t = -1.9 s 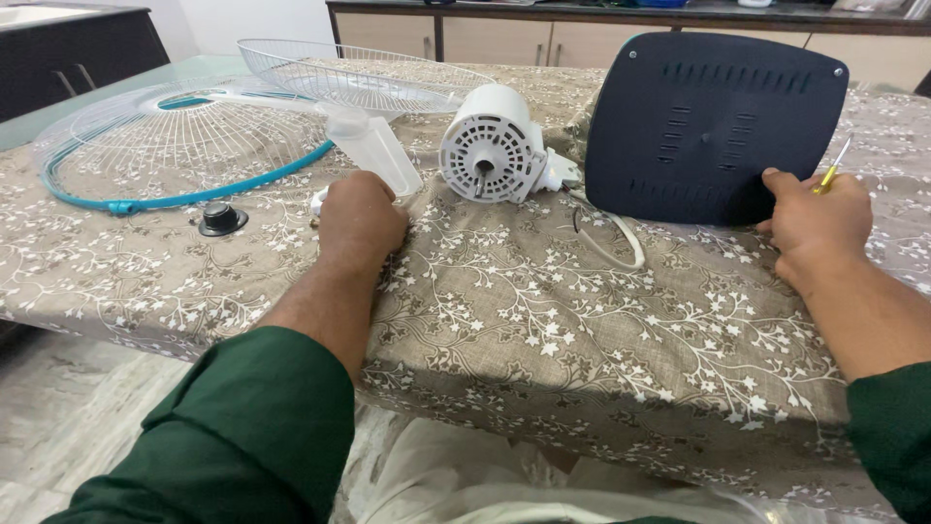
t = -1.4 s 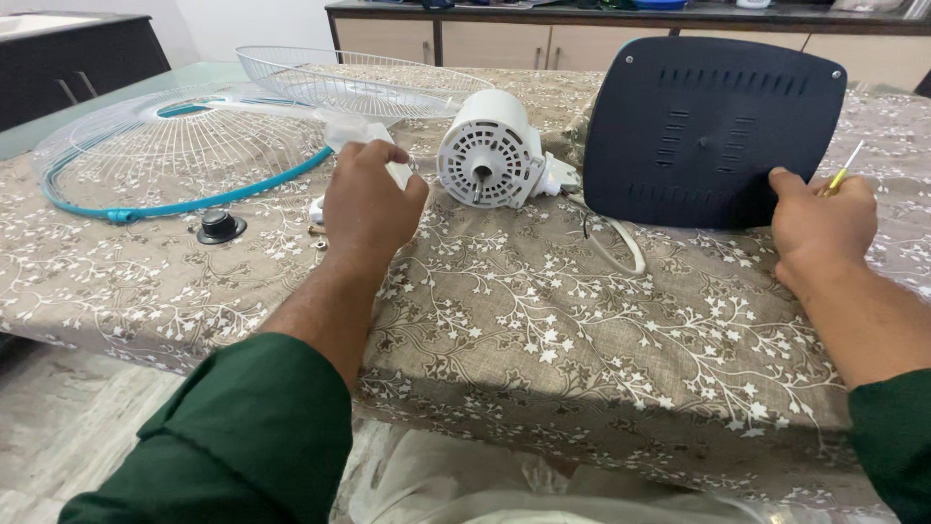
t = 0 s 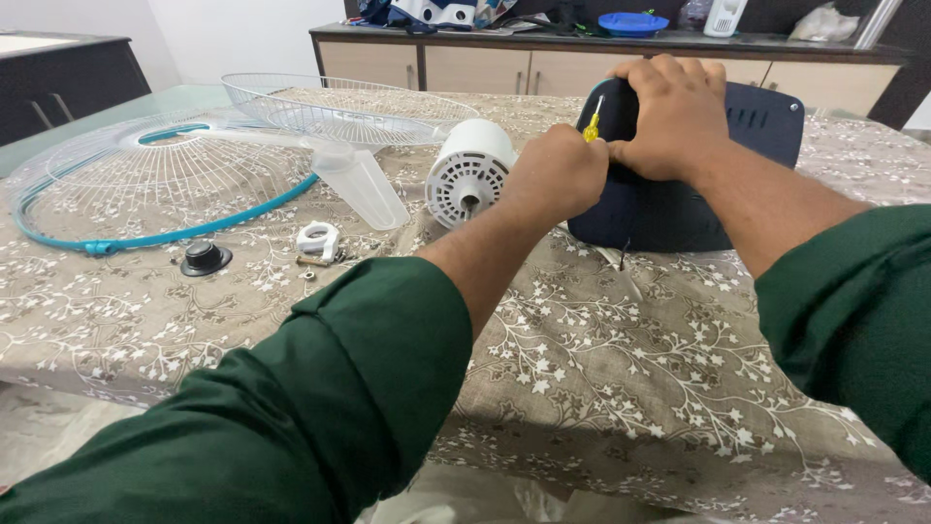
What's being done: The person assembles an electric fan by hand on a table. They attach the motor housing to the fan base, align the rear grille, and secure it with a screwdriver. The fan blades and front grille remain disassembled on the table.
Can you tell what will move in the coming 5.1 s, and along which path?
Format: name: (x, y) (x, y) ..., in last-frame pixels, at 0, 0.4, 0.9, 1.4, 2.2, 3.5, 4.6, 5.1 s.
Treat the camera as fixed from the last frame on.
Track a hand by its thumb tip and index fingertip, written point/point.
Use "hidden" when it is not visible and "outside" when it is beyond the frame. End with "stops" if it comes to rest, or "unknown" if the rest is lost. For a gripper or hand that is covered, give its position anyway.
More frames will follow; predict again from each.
yellow-handled screwdriver: (592, 128) (598, 128) (599, 118) (593, 120) (610, 132) (606, 145) (609, 137) (614, 133)
left hand: (603, 144)/(575, 161) (605, 156)/(595, 164) (607, 128)/(612, 146) (597, 103)/(603, 126) (606, 96)/(625, 115) (613, 105)/(603, 137) (608, 108)/(616, 121) (604, 115)/(626, 126)
right hand: (604, 152)/(615, 77) (602, 152)/(616, 75) (606, 155)/(614, 82) (604, 142)/(614, 78) (616, 133)/(613, 78) (615, 185)/(611, 64) (618, 157)/(609, 82) (624, 173)/(609, 85)

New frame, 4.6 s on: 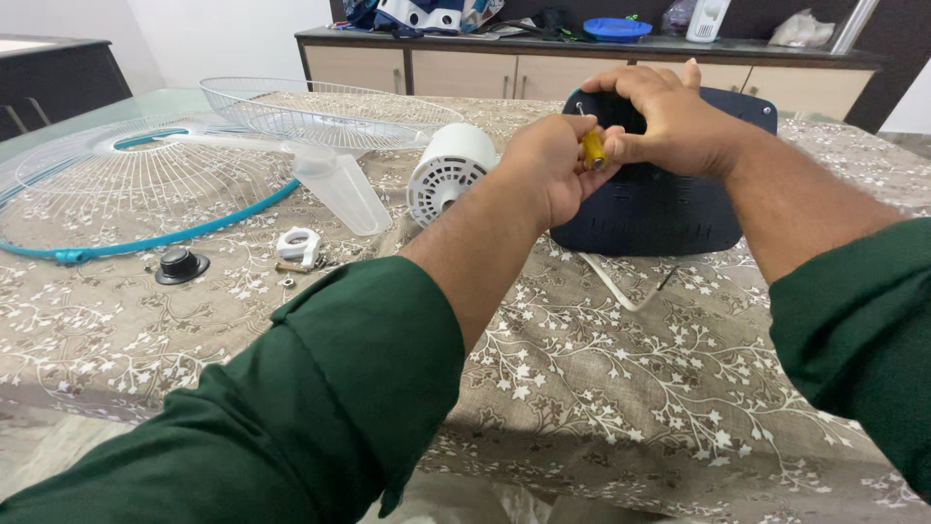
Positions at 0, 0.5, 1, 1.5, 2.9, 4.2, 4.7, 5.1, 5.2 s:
yellow-handled screwdriver: (591, 141) (595, 137) (599, 142) (601, 130) (553, 112) (600, 105) (601, 93) (606, 83) (605, 82)
black and teal fan base with motor: (658, 173) (658, 172) (663, 173) (662, 175) (670, 167) (677, 168) stops
left hand: (588, 113)/(597, 125) (585, 120)/(607, 130) (598, 121)/(605, 135) (584, 114)/(610, 118) (586, 126)/(564, 128) (602, 113)/(588, 97) (599, 100)/(580, 97) (599, 92)/(576, 103) (600, 90)/(579, 100)
right hand: (599, 162)/(590, 87) (605, 177)/(589, 90) (606, 178)/(587, 82) (609, 168)/(588, 82) (598, 149)/(617, 81) (588, 139)/(619, 83) (591, 144)/(619, 84) (585, 139)/(624, 86) (583, 139)/(623, 85)

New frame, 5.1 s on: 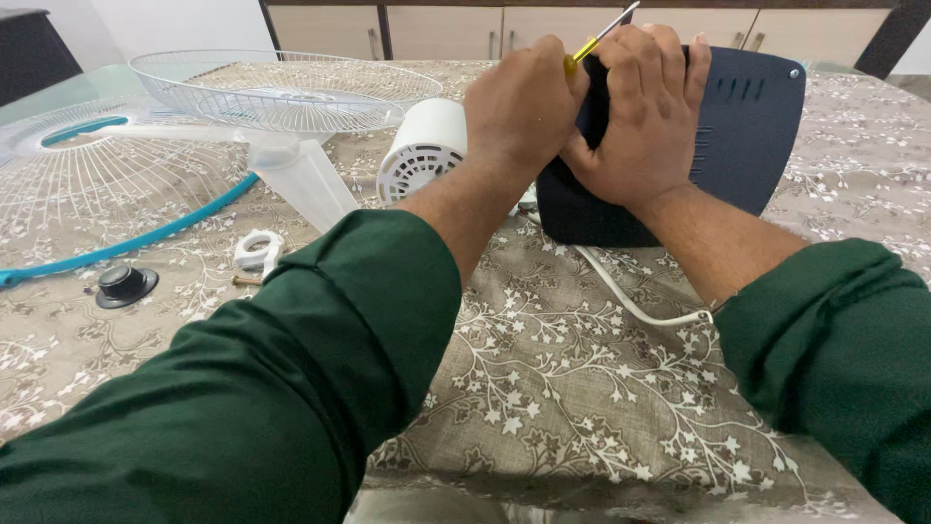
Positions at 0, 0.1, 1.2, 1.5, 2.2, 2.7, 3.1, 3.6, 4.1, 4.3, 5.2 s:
yellow-handled screwdriver: (585, 51) (584, 50) (323, 198) (308, 236) (310, 241) (292, 234) (365, 187) (732, 110) (819, 158) (781, 182) (754, 160)
black and teal fan base with motor: (671, 146) (672, 146) (657, 153) (654, 152) (654, 152) (654, 152) (654, 152) (654, 152) (663, 140) (667, 104) (645, 112)
left hand: (577, 63)/(552, 77) (578, 60)/(555, 73) (341, 208)/(330, 215) (307, 254)/(300, 253) (314, 272)/(305, 252) (318, 230)/(290, 235) (372, 198)/(371, 205) (553, 196)/(513, 189) (574, 197)/(548, 199) (576, 143)/(526, 116) (575, 115)/(552, 69)
right hand: (563, 120)/(606, 55) (561, 119)/(605, 54) (505, 143)/(528, 78) (368, 342)/(374, 333) (370, 356)/(378, 333) (404, 355)/(398, 321) (436, 309)/(430, 275) (691, 147)/(702, 165) (731, 170)/(765, 182) (744, 157)/(728, 173) (698, 161)/(689, 175)

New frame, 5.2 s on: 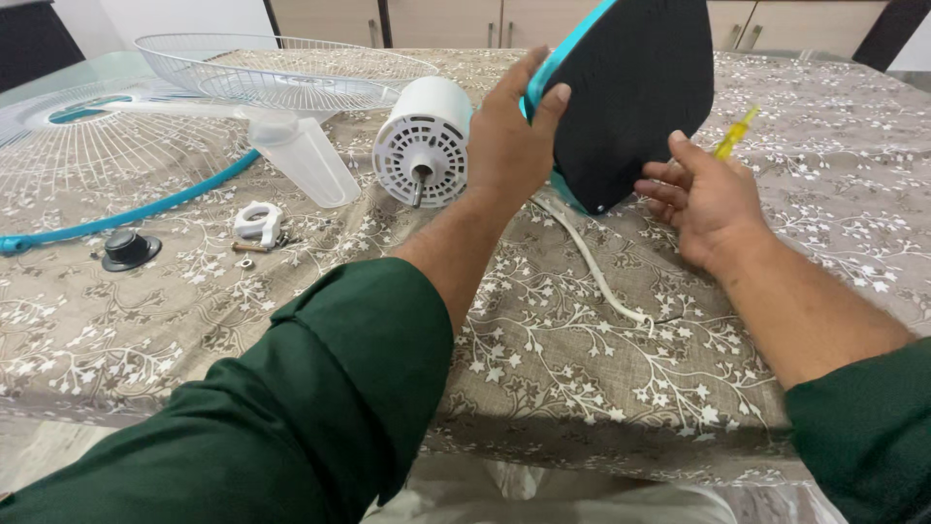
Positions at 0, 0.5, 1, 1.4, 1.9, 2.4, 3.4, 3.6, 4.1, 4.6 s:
yellow-handled screwdriver: (732, 138) (630, 154) (613, 174) (586, 237) (582, 237) (586, 232) (573, 222) (581, 225) (567, 219) (570, 219)
black and teal fan base with motor: (628, 90) (623, 113) (608, 120) (605, 120) (605, 119) (606, 123) (616, 120) stops
small silver screw: (599, 208) (599, 208) (599, 208) (520, 221) (519, 221) (520, 218) (522, 219) (520, 218) (513, 219) (511, 221)
left hand: (560, 90)/(539, 46) (572, 178)/(532, 158) (537, 200)/(519, 162) (531, 209)/(499, 150) (530, 206)/(496, 149) (536, 193)/(518, 169) (539, 183)/(522, 182) stops
right hand: (679, 139)/(672, 154) (633, 173)/(614, 189) (625, 180)/(613, 209) (597, 225)/(578, 248) (590, 229)/(573, 248) (599, 216)/(577, 243) (578, 216)/(584, 244) (578, 233)/(593, 232) (579, 224)/(605, 206) (577, 219)/(610, 198)

